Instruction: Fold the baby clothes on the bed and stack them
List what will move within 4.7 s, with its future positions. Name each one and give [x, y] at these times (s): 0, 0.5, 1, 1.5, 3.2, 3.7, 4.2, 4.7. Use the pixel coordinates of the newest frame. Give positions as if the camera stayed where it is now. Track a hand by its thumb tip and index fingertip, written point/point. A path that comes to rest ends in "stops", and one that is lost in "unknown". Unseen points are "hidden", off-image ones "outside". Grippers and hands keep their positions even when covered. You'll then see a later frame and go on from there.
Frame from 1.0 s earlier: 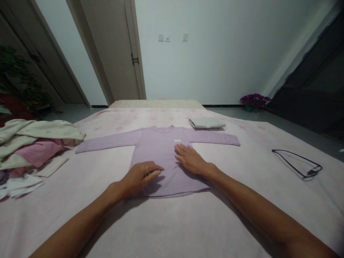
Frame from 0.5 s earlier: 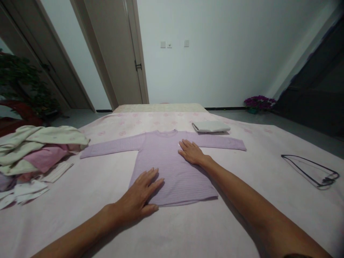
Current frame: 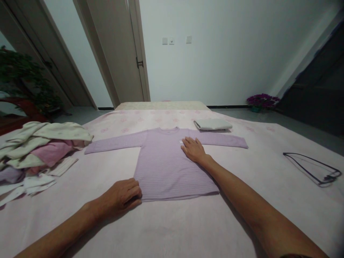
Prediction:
left hand: [140, 199]/[137, 200] [159, 186]/[165, 169] [163, 167]/[164, 157] [149, 168]/[152, 154] [131, 137]/[127, 129] [157, 160]/[158, 149] [137, 180]/[130, 182] [145, 172]/[144, 174]
right hand: [182, 147]/[182, 140] [176, 153]/[178, 144] [176, 154]/[178, 145] [179, 158]/[180, 146] [182, 157]/[181, 150] [162, 147]/[164, 148] [161, 155]/[165, 155] [180, 125]/[181, 125]

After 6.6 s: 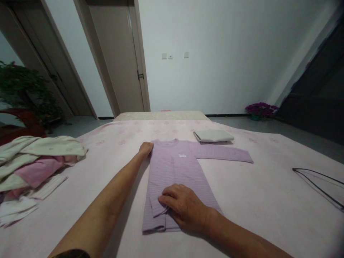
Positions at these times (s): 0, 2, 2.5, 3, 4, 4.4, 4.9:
left hand: [157, 144]/[154, 143] [161, 149]/[156, 143] [169, 164]/[164, 153] [176, 190]/[175, 171] [176, 173]/[179, 171] [173, 211]/[176, 212] [171, 224]/[170, 228]
right hand: [170, 209]/[160, 203] [162, 223]/[157, 220] [164, 238]/[152, 228] [197, 173]/[190, 169] unknown

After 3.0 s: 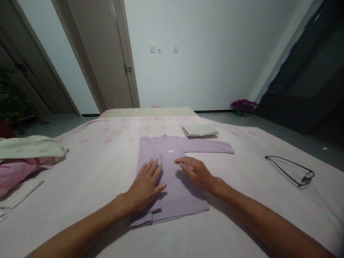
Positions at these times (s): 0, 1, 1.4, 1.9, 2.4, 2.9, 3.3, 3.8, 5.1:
left hand: [164, 184]/[163, 166] [163, 168]/[166, 165] [160, 203]/[162, 204] [158, 216]/[157, 220] [161, 218]/[160, 222] [160, 216]/[161, 219] [162, 217]/[162, 220] [179, 207]/[181, 210] [182, 212]/[182, 213]

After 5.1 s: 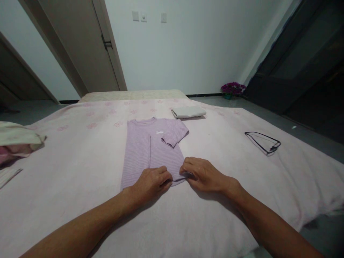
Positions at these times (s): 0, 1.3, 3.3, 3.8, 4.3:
lilac long-sleeved baby shirt: [155, 150] [156, 150] hidden [146, 153] [145, 154]
right hand: [191, 176]/[184, 175] [196, 176]/[187, 178] [177, 139]/[173, 133] [154, 151]/[154, 139] [147, 150]/[150, 141]

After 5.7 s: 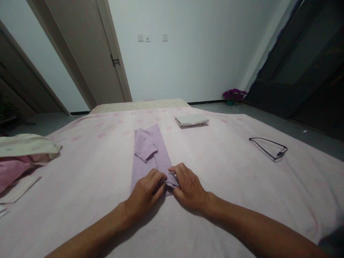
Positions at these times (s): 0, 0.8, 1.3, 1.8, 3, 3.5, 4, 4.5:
left hand: [163, 185]/[166, 183] [164, 194]/[165, 193] [164, 191]/[165, 195] [163, 189]/[163, 193] [158, 185]/[157, 188] [141, 149]/[142, 149] [134, 130]/[135, 131] [157, 180]/[164, 176]
right hand: [178, 188]/[170, 174] [179, 188]/[176, 188] [179, 191]/[180, 194] [177, 188]/[178, 192] [158, 175]/[156, 159] [161, 150]/[157, 145] [157, 139]/[152, 135] unknown

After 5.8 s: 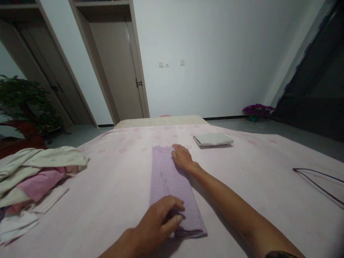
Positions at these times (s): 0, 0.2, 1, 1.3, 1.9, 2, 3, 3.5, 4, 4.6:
lilac long-sleeved baby shirt: [170, 182] [170, 182] [170, 182] [170, 185] [170, 192] [170, 197] [168, 188] [168, 188] [165, 183] [167, 181]
left hand: [179, 220]/[183, 213] [170, 198]/[175, 193] [142, 218]/[151, 209] [145, 217]/[156, 211] [148, 216]/[157, 213] [148, 223]/[156, 221] [145, 194]/[146, 178] [155, 223]/[163, 192] [148, 208]/[157, 186] [149, 187]/[153, 182]
right hand: [173, 153]/[173, 147] [169, 169]/[169, 159] [196, 206]/[186, 201] [196, 208]/[186, 204] [192, 219]/[184, 209] [196, 226]/[186, 217] [191, 184]/[187, 170] [182, 210]/[176, 182] [189, 194]/[181, 186] [189, 192]/[180, 179]

